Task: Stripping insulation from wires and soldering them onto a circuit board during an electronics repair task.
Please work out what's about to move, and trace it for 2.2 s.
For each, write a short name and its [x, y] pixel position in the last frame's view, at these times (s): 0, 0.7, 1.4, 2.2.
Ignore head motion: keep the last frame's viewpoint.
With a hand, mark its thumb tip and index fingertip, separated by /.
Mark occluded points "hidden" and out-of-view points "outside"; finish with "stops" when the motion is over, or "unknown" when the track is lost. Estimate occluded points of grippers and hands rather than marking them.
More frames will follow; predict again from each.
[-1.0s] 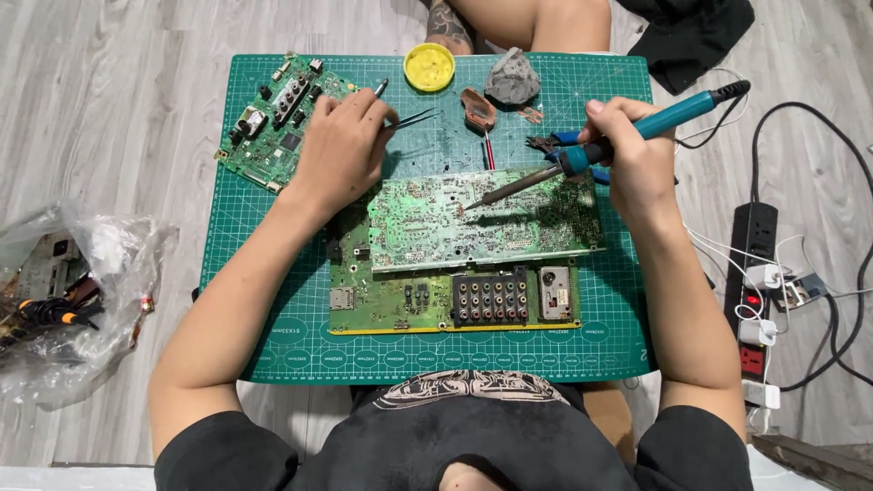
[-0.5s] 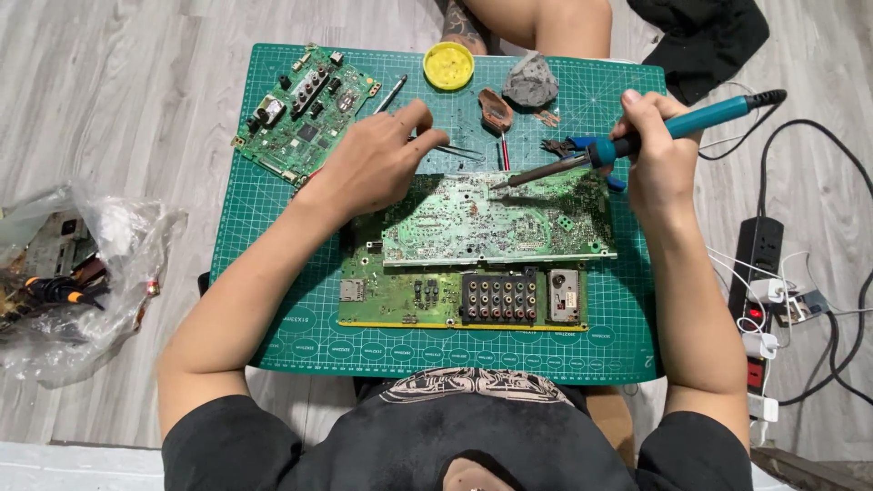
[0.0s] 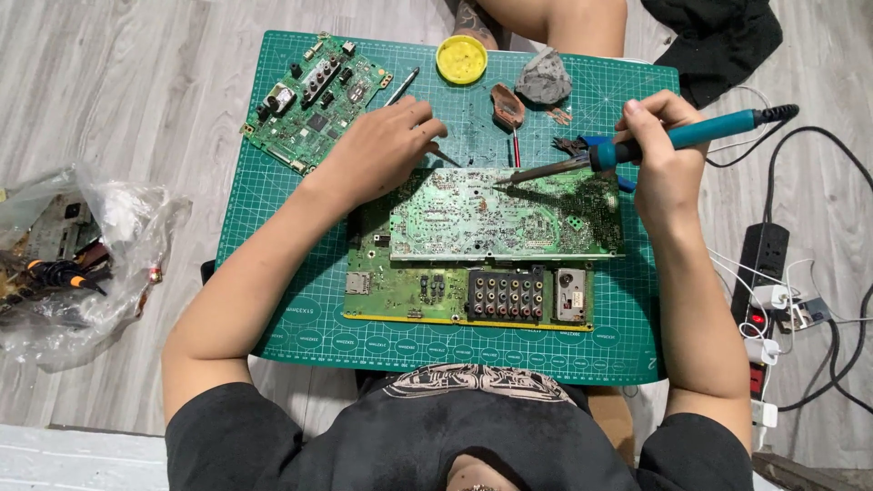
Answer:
left hand: [431, 143]/[432, 130] [444, 148]/[450, 123] [455, 151]/[446, 143] [452, 149]/[439, 146]

